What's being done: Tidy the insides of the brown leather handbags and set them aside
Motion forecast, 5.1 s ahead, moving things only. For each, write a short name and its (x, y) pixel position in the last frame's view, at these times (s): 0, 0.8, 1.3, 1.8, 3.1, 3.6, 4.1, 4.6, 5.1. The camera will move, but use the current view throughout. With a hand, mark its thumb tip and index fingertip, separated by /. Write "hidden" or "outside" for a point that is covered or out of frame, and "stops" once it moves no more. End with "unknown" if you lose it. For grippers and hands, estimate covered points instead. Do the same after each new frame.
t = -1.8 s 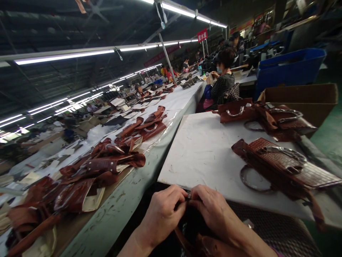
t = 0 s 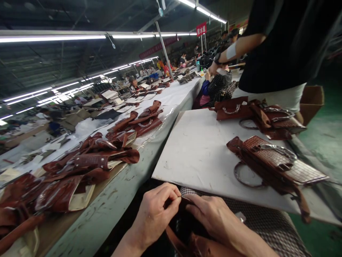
brown leather handbag: (193, 234) (191, 242) (189, 247) (191, 245) (182, 249) (185, 248) (185, 251) (186, 246) (185, 244)

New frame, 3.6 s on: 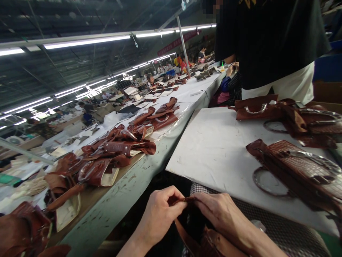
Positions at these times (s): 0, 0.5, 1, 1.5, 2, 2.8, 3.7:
left hand: (185, 203)/(183, 210) (186, 209)/(184, 212) (184, 202)/(189, 204) (183, 196)/(186, 201) (186, 200)/(191, 205) (169, 211)/(174, 201) (173, 204)/(180, 210)

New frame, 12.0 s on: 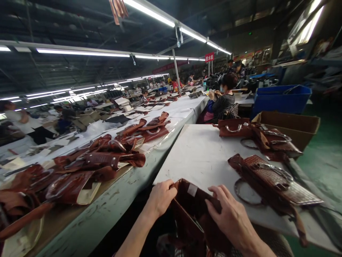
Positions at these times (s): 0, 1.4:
brown leather handbag: (197, 221) (184, 219)
left hand: (172, 189)/(174, 197) (168, 196)/(171, 195)
right hand: (211, 200)/(209, 192) (196, 201)/(189, 199)

